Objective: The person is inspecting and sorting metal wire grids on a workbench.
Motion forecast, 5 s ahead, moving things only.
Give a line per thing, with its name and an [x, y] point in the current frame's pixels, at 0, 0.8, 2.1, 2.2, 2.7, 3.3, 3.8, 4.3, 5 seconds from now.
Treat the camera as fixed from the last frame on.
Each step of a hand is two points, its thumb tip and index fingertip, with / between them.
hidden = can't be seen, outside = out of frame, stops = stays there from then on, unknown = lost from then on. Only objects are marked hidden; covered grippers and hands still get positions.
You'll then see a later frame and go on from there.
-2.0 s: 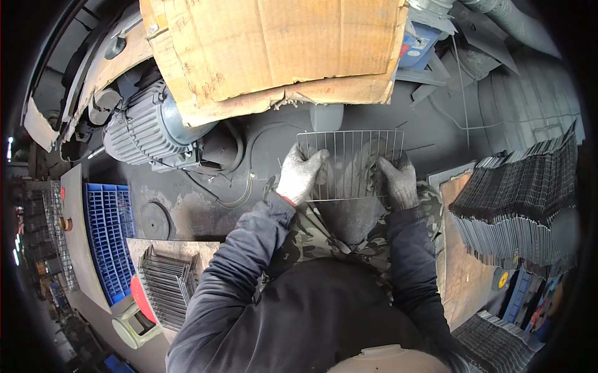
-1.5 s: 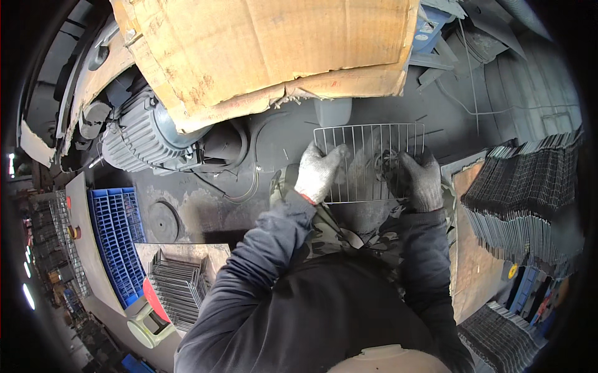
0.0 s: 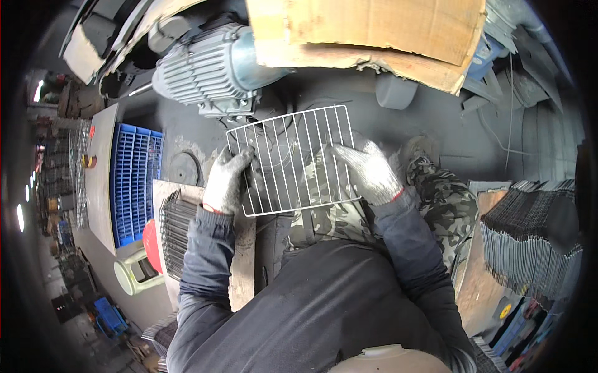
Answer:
metal wire grid: [294, 159] [360, 165] hidden hidden hidden hidden hidden hidden hidden
metal wire grid: hidden hidden hidden hidden hidden [181, 224] [364, 162] [395, 145] [356, 141]
left hand: [252, 150]/[250, 148] [322, 167]/[313, 159] [146, 215]/[165, 210] [158, 205]/[165, 202] [158, 227]/[157, 225] [130, 204]/[121, 191] [340, 133]/[333, 103] [369, 133]/[363, 131] [338, 127]/[333, 129]
right hand: [341, 156]/[339, 145] [401, 162]/[403, 149] unknown

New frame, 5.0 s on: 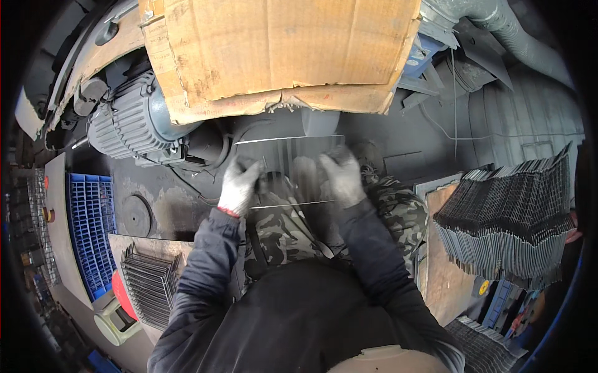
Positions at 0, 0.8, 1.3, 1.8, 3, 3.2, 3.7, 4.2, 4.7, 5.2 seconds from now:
metal wire grid: [290, 172] [340, 177] [354, 176] [246, 206] [335, 181] [338, 172] [341, 171] [342, 171] [343, 173] [322, 174]
left hand: [269, 162]/[265, 164] [305, 160]/[304, 161] [320, 154]/[318, 153] [209, 197]/[209, 195] [309, 170]/[303, 159] [307, 160]/[300, 157] [307, 158]/[299, 158] [308, 159]/[302, 160] [309, 158]/[303, 158] [289, 157]/[286, 155]
right hand: [329, 157]/[330, 151] [376, 175]/[370, 168] [391, 169]/[385, 159] [295, 188]/[304, 167] [372, 171]/[372, 161] [371, 162]/[371, 155] [373, 161]/[373, 157] [372, 160]/[372, 154] [374, 160]/[371, 159] [357, 164]/[353, 158]

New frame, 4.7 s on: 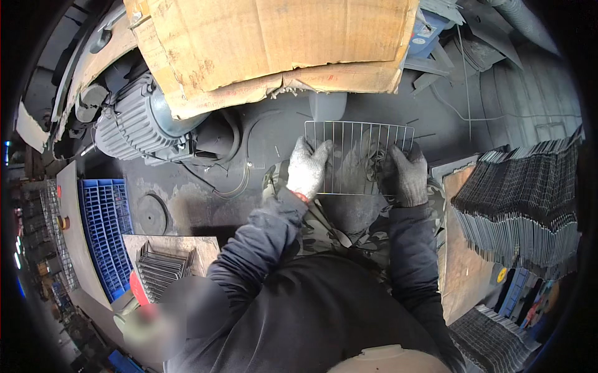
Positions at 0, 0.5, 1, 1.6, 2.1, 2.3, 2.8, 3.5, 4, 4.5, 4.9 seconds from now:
metal wire grid: [358, 159] [336, 160] [306, 159] [245, 175] [295, 206] [310, 209] [301, 232] [352, 215] hidden hidden [580, 188]
left hand: [323, 144]/[317, 145] [302, 144]/[300, 142] [273, 151]/[274, 149] [208, 179]/[208, 176] [261, 218]/[255, 205] [270, 215]/[264, 208] [264, 232]/[250, 234] [286, 219]/[276, 197] [318, 203]/[320, 194] [306, 207]/[309, 203] [317, 207]/[317, 205]
right hand: [389, 145]/[387, 144] [372, 149]/[368, 143] [346, 164]/[345, 155] [286, 174]/[289, 152] [338, 204]/[339, 185] [352, 213]/[354, 193] [339, 235]/[339, 222] [397, 229]/[399, 210] unknown

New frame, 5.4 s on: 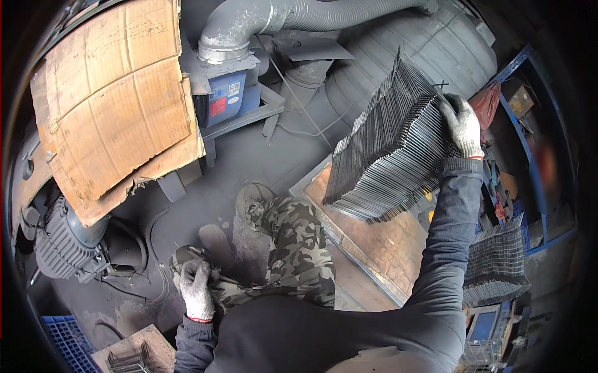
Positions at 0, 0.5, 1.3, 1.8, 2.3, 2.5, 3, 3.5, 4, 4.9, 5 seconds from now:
metal wire grid: hidden hidden outside outside outside [133, 324] [209, 230] [218, 217] [214, 219] [215, 230] [216, 230]
left hand: [204, 265]/[204, 265] [207, 264]/[207, 262] outside outside [86, 362]/[83, 358] [122, 295]/[111, 282] [184, 246]/[174, 238] [194, 221]/[193, 225] [192, 226]/[192, 227] [191, 232]/[194, 236] [191, 232]/[194, 236]
right hand: [444, 103]/[448, 96] [426, 122]/[438, 113] [225, 260]/[225, 252] [219, 255]/[230, 251] [196, 263]/[196, 254] [162, 295]/[151, 274] [229, 210]/[230, 211] [239, 199]/[239, 199] [236, 202]/[235, 196] [232, 209]/[234, 209] [232, 208]/[234, 209]

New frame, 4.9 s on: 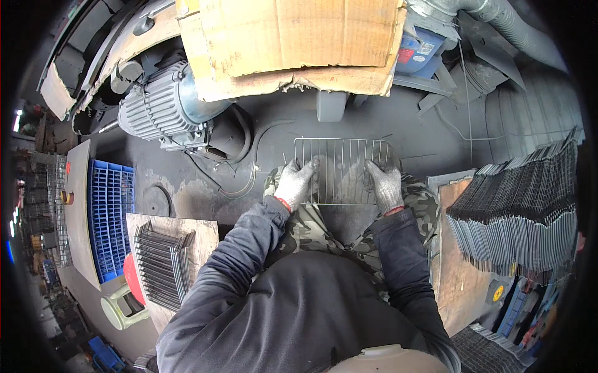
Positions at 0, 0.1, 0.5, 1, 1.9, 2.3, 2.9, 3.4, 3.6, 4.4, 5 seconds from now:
metal wire grid: [341, 172] [341, 172] [340, 172] [340, 172] [347, 166] [343, 158] [343, 159] [332, 160] [342, 159] [297, 157] [256, 157]
left hand: [317, 160]/[316, 165] [317, 161]/[316, 165] [316, 163]/[314, 167] [315, 163]/[314, 167] [323, 158]/[319, 159] [320, 152]/[315, 155] [318, 153]/[313, 154] [308, 152]/[306, 153] [313, 153]/[311, 154] [267, 150]/[270, 150] [222, 157]/[223, 161]
right hand: [368, 161]/[369, 163] [369, 161]/[370, 163] [368, 163]/[369, 164] [367, 163]/[368, 162] [377, 159]/[378, 157] [377, 151]/[379, 145] [374, 153]/[377, 145] [363, 151]/[366, 147] [369, 151]/[370, 146] [332, 163]/[333, 161] [291, 162]/[301, 144]

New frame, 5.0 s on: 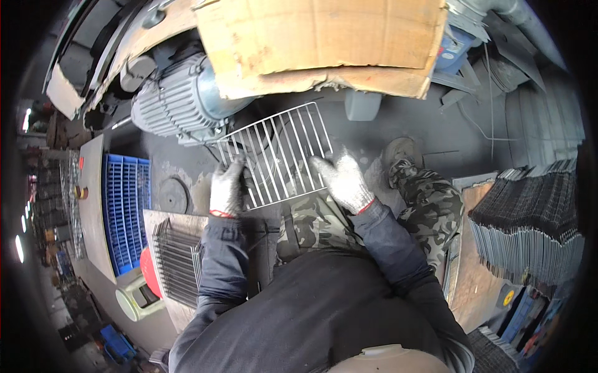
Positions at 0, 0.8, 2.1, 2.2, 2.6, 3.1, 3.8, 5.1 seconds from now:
metal wire grid: [278, 156] [384, 142] [371, 157] [361, 158] [377, 160] [378, 160] [325, 164] [319, 164]
left hand: [241, 156]/[242, 160] [327, 179]/[310, 153] [345, 150]/[341, 146] [331, 149]/[327, 145] [352, 148]/[345, 149] [353, 149]/[345, 149] [302, 157]/[299, 155] [289, 158]/[290, 158]
right hand: [315, 162]/[325, 142] [420, 173]/[423, 156] [401, 151]/[401, 145] [390, 148]/[391, 143] [407, 148]/[407, 142] [410, 146]/[411, 142] [360, 143]/[369, 135] [357, 160]/[361, 158]

